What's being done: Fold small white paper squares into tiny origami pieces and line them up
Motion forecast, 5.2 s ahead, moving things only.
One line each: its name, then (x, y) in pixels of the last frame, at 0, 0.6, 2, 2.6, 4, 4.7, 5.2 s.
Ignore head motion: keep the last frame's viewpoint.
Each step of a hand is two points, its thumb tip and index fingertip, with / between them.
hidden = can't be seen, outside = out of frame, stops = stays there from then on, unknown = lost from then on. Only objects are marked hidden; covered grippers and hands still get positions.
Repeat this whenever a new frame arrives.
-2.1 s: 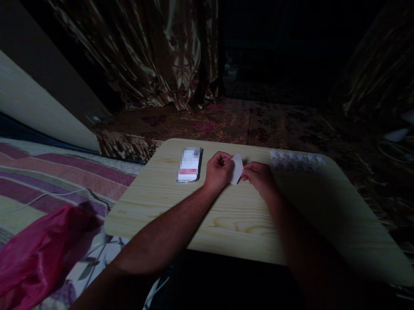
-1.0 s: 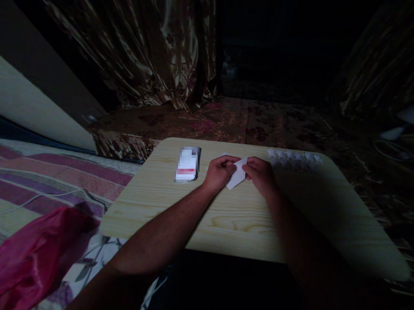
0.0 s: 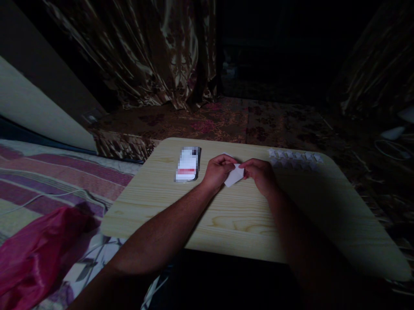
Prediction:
left hand: (236, 167)/(235, 163) (235, 162)/(231, 155) (238, 163)/(237, 165) stops

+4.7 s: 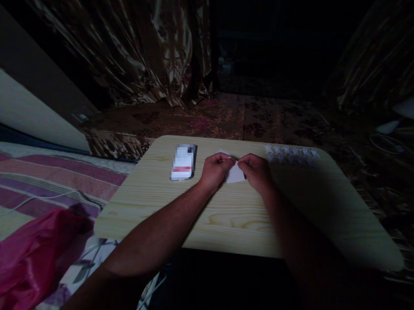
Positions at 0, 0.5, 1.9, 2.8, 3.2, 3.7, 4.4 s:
left hand: (235, 161)/(232, 162) (235, 160)/(232, 161) (236, 162)/(233, 163) (229, 167)/(241, 147) (231, 169)/(244, 148) (232, 170)/(246, 151) (239, 161)/(233, 161)

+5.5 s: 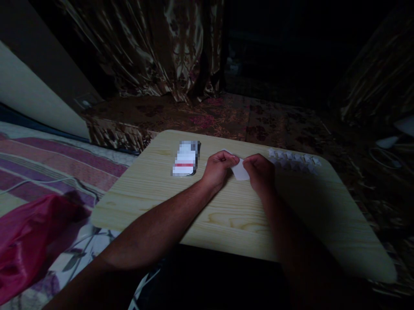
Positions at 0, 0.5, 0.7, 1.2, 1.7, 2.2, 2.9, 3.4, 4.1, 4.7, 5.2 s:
left hand: (239, 159)/(235, 160) (239, 159)/(235, 160) (239, 160)/(236, 160) (240, 160)/(237, 163) (238, 163)/(235, 166) (239, 166)/(232, 170) (240, 166)/(232, 172) (239, 165)/(233, 170) stops

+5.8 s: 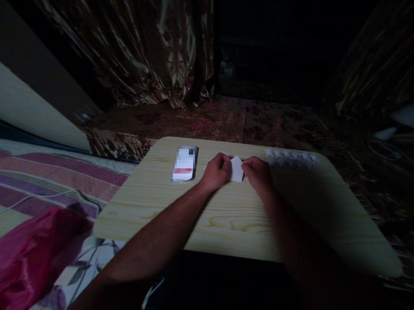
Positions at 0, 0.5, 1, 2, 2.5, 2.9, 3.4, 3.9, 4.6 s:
left hand: (230, 161)/(229, 164) (235, 164)/(232, 166) (237, 165)/(233, 168) (238, 168)/(234, 171) stops

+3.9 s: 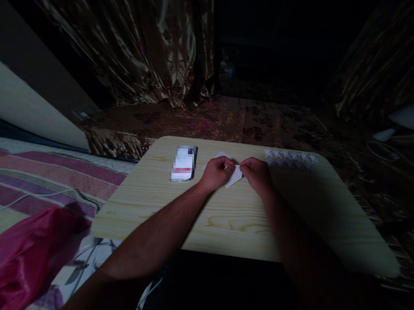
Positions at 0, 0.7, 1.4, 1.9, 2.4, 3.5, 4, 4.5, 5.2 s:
partly folded white paper square: (234, 175) (235, 175) (235, 176) (235, 176) (235, 173) (232, 166) (232, 164) (232, 164) (235, 165)
left hand: (235, 166)/(233, 168) (237, 168)/(235, 169) (240, 172)/(235, 173) (240, 173)/(236, 175) (237, 170)/(234, 172) (232, 163)/(229, 165) (232, 160)/(228, 163) (232, 160)/(228, 163) (232, 166)/(231, 158)
right hand: (241, 167)/(240, 167) (241, 167)/(240, 168) (240, 168)/(240, 170) (240, 168)/(239, 170) (241, 165)/(240, 166) (243, 163)/(243, 165) (241, 164)/(241, 167) (240, 166)/(240, 170) (244, 160)/(243, 159)

